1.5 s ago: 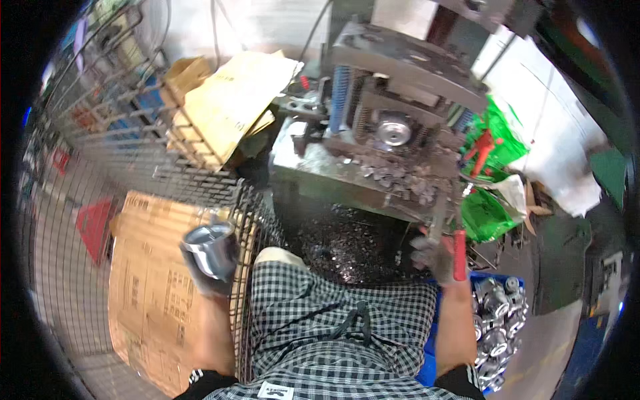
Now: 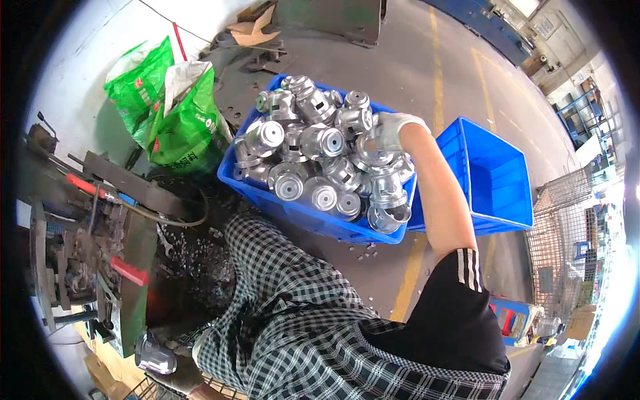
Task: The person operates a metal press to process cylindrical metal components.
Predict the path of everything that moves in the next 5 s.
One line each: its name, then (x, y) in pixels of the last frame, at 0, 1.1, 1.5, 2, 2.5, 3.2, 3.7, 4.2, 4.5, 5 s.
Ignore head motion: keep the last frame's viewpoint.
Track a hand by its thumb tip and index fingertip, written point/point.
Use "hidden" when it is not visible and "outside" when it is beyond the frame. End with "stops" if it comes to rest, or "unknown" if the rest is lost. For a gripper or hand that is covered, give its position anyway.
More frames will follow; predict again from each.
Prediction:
cylindrical metal housing: (155, 355) (106, 328) (82, 278) (80, 278) (80, 278) (80, 278) (81, 272) (82, 270) (161, 302) (356, 164)
red-handled press lever: (130, 271) (130, 271) (130, 271) (123, 203) (117, 195) (130, 244) (129, 258) stops
left hand: (146, 365)/(145, 338) (103, 333)/(103, 307) (79, 283)/(86, 261) (112, 334)/(123, 310) (160, 378)/(167, 359) (166, 382)/(171, 364) (175, 397)/(177, 379) (175, 399)/(177, 382) (173, 392)/(177, 373) (145, 330)/(155, 317)
right hand: (370, 145)/(384, 124) (202, 202)/(177, 176) (185, 247)/(154, 218) (133, 189)/(102, 178) (124, 187)/(110, 180) (155, 240)/(153, 218) (79, 247)/(78, 267) (81, 265)/(79, 274) (161, 303)/(161, 300) (367, 184)/(383, 153)

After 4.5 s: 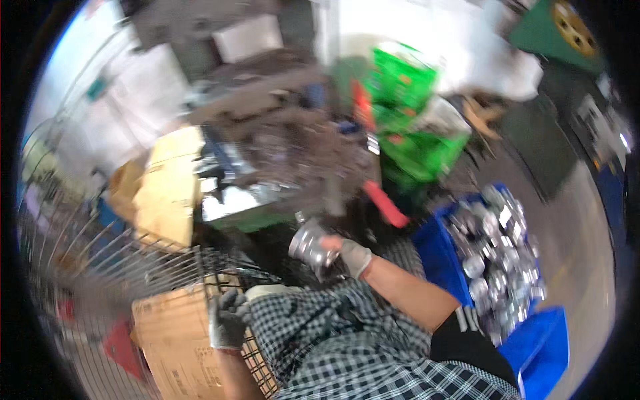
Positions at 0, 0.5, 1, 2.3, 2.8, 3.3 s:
cylindrical metal housing: (312, 245) (517, 279) (523, 285) stops
left hand: (207, 300)/(231, 293) (271, 246)/(288, 247) (304, 250)/(308, 262) (329, 272)/(329, 266) (315, 279)/(315, 273) (342, 283)/(342, 280)
right hand: (316, 247)/(308, 243) (514, 295)/(528, 284) (522, 287)/(529, 278) (529, 276)/(539, 276) (534, 317)/(525, 317) (519, 309)/(507, 315)

